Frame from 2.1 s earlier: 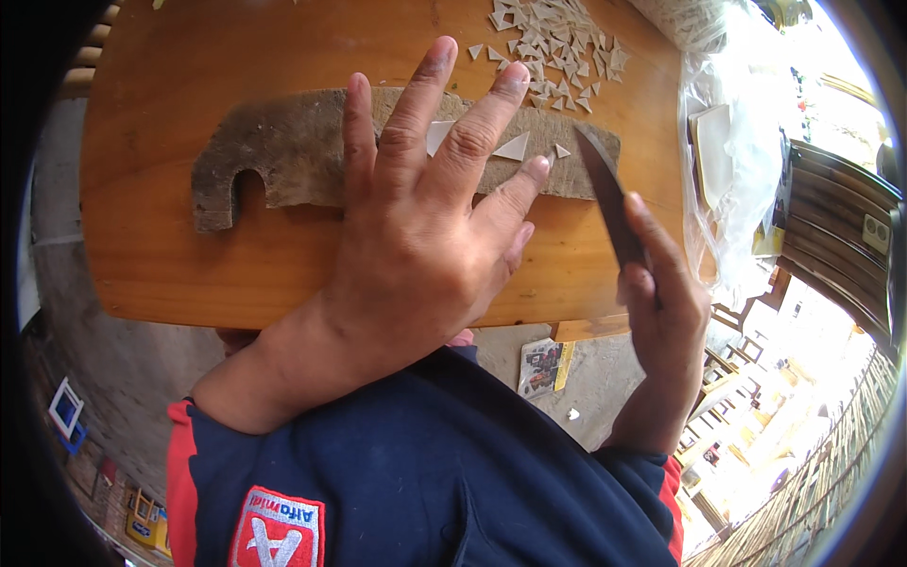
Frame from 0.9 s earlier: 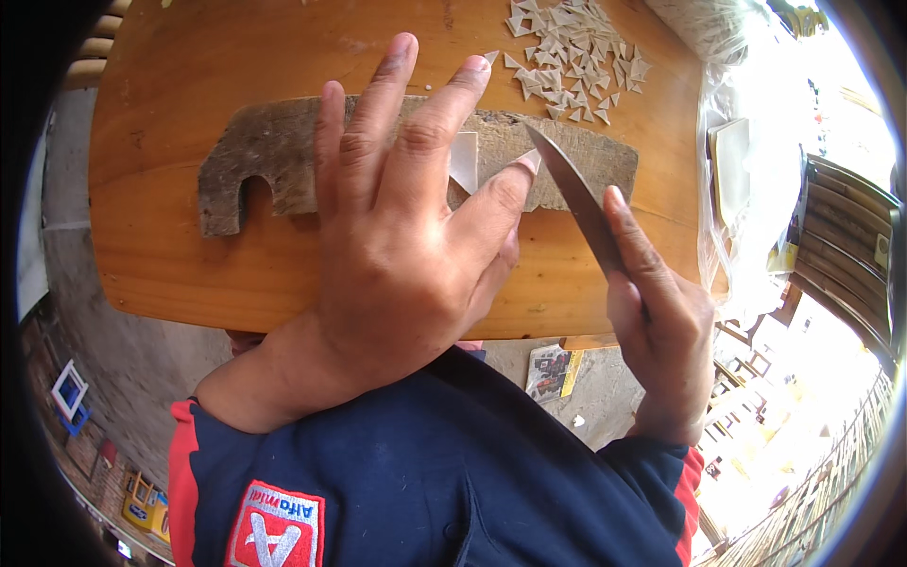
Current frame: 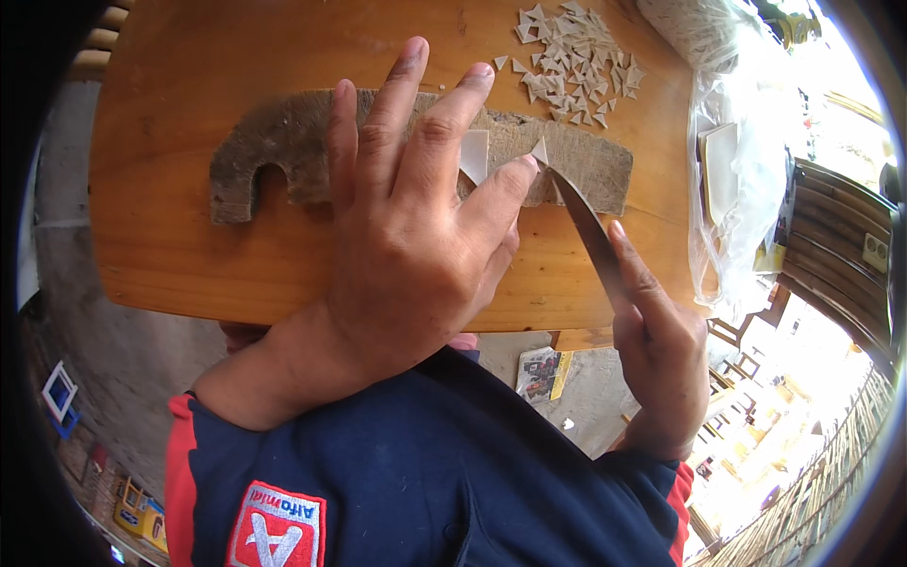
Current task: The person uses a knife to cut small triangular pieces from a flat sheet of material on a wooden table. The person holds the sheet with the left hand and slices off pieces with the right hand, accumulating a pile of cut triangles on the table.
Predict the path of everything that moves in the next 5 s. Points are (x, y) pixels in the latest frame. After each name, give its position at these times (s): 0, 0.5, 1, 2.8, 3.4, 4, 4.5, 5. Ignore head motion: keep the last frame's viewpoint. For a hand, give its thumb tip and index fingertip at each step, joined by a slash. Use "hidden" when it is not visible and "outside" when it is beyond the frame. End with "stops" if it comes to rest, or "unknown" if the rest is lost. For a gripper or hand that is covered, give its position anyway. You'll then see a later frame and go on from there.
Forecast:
knife with dark blade: (592, 238) (609, 243) (616, 197) (595, 199) (577, 185) (575, 213) (625, 182) (560, 175)
larger beige sheet piece: (475, 155) (475, 155) (475, 155) (475, 155) (475, 155) (441, 138) (487, 175) (489, 141)
small beige triangular sheet piece: (539, 152) (553, 156) (558, 160) (540, 159) (547, 160) (529, 166) hidden hidden
left hand: (477, 201)/(514, 163) (501, 211)/(545, 157) (473, 178)/(526, 153) (450, 175)/(483, 155) (472, 194)/(502, 166) (428, 156)/(451, 137) (439, 175)/(482, 136) (459, 192)/(478, 144)
right hand: (634, 300)/(612, 230) (644, 306)/(628, 232) (668, 256)/(644, 188) (644, 257)/(617, 193) (635, 253)/(593, 181) (639, 255)/(604, 199) (647, 237)/(639, 178) (599, 252)/(586, 182)

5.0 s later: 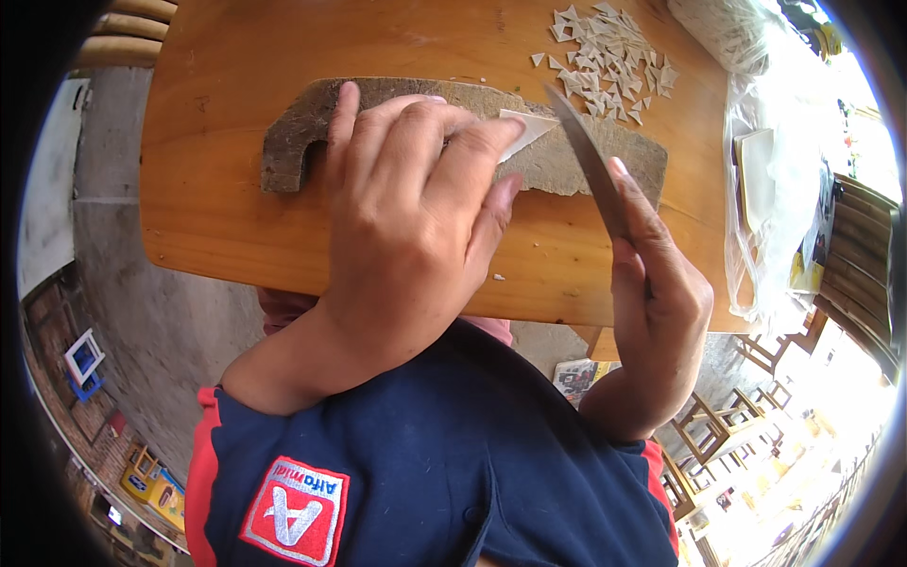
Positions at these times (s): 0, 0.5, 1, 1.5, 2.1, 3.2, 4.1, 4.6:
knife with dark blade: (594, 167) (561, 159) (552, 156) (567, 170) (635, 230) (582, 176) (619, 232) (650, 226)
larger beige sheet piece: (524, 130) (538, 132) (542, 131) (543, 129) (547, 130) (540, 125) (576, 134) (587, 134)
left hand: (496, 177)/(513, 131) (495, 189)/(505, 147) (487, 197)/(503, 151) (477, 208)/(500, 154) (508, 207)/(508, 184) (501, 190)/(530, 128) (515, 199)/(532, 141) (559, 221)/(566, 131)
right hand: (631, 244)/(618, 174) (627, 237)/(584, 164) (628, 238)/(581, 163) (623, 260)/(582, 161) (657, 300)/(645, 234) (621, 262)/(600, 173) (639, 301)/(634, 221) (666, 309)/(658, 223)

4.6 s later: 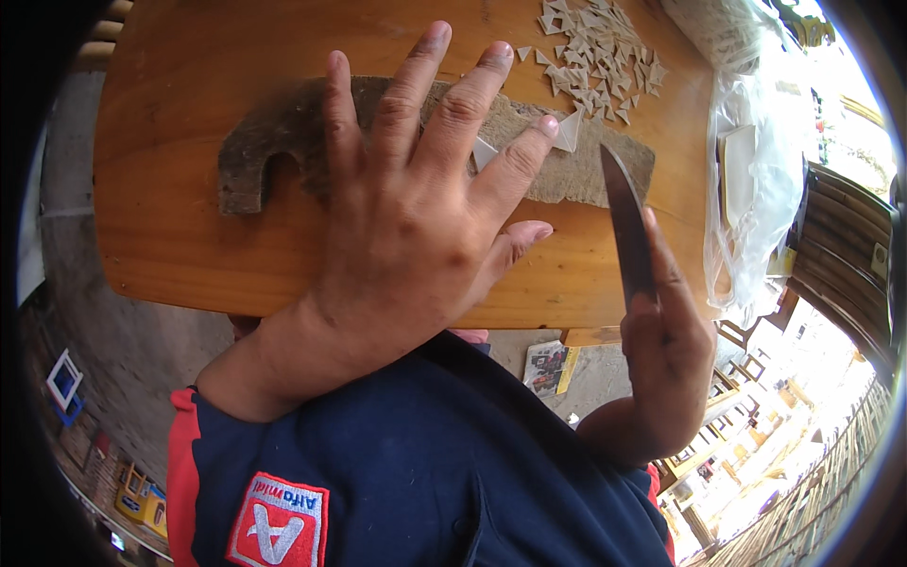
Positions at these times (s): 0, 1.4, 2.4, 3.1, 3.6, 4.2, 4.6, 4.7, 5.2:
knife with dark blade: (628, 227) (611, 219) (593, 189) (608, 211) (611, 214) (580, 197) (573, 194) (570, 193) (621, 218)
larger beige sheet piece: (565, 133) (558, 144) (563, 144) (557, 141) (551, 150) (540, 150) (543, 156) (543, 156) hidden
left hand: (535, 228)/(544, 131) (523, 205)/(536, 139) (512, 220)/(535, 157) (510, 212)/(535, 153) (516, 214)/(529, 142) (501, 209)/(524, 154) (489, 206)/(523, 159) (489, 204)/(521, 159) (533, 222)/(550, 133)
right hand: (644, 310)/(637, 224) (638, 300)/(628, 225) (642, 270)/(612, 186) (649, 274)/(629, 209) (640, 275)/(627, 207) (623, 272)/(605, 204) (611, 275)/(594, 196) (606, 282)/(591, 191) (636, 288)/(635, 220)

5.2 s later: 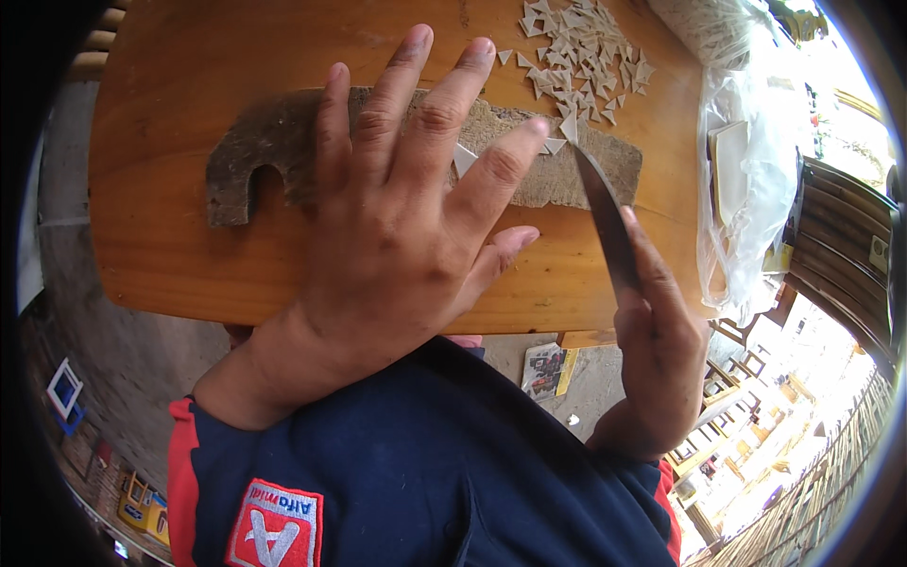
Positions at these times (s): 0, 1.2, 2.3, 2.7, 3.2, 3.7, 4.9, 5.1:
knife with dark blade: (608, 220) (572, 201) (602, 246) (604, 213) (619, 220) (590, 218) (625, 195) (602, 194)
left hand: (515, 227)/(529, 136) (526, 230)/(531, 148) (510, 225)/(532, 142) (518, 241)/(543, 131) (513, 229)/(543, 109) (495, 189)/(535, 107) (502, 192)/(546, 141) (510, 206)/(554, 144)
right hand: (625, 291)/(622, 222) (597, 281)/(590, 198) (620, 322)/(618, 246) (632, 294)/(622, 217) (636, 293)/(631, 221) (624, 299)/(612, 236) (657, 261)/(648, 203) (643, 263)/(627, 200)

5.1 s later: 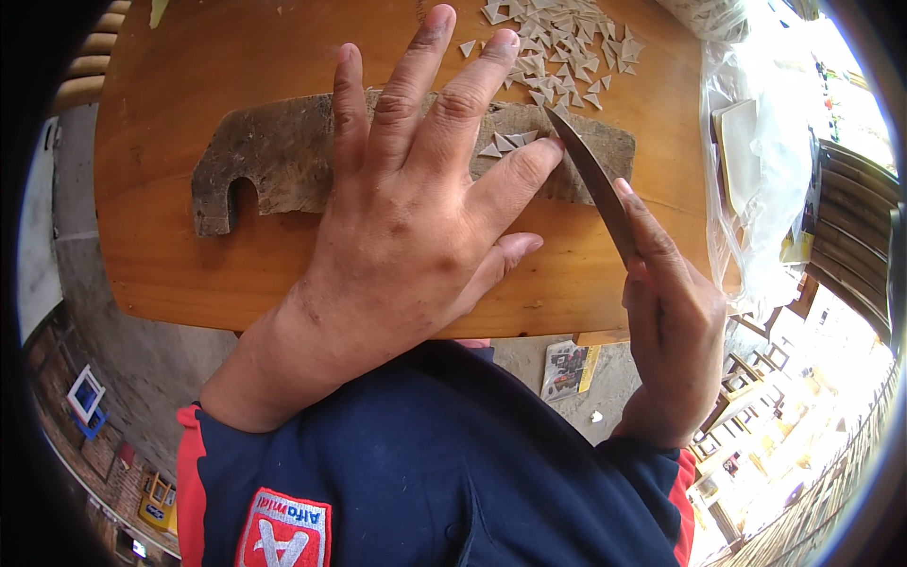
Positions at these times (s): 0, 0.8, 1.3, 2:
knife with dark blade: (598, 186) (586, 174) (626, 211) (621, 181)
left hand: (500, 203)/(538, 135) (477, 206)/(523, 138) (501, 229)/(529, 157) (495, 236)/(520, 171)
right hand: (646, 258)/(625, 190) (631, 279)/(607, 181) (654, 284)/(644, 214) (694, 238)/(650, 172)

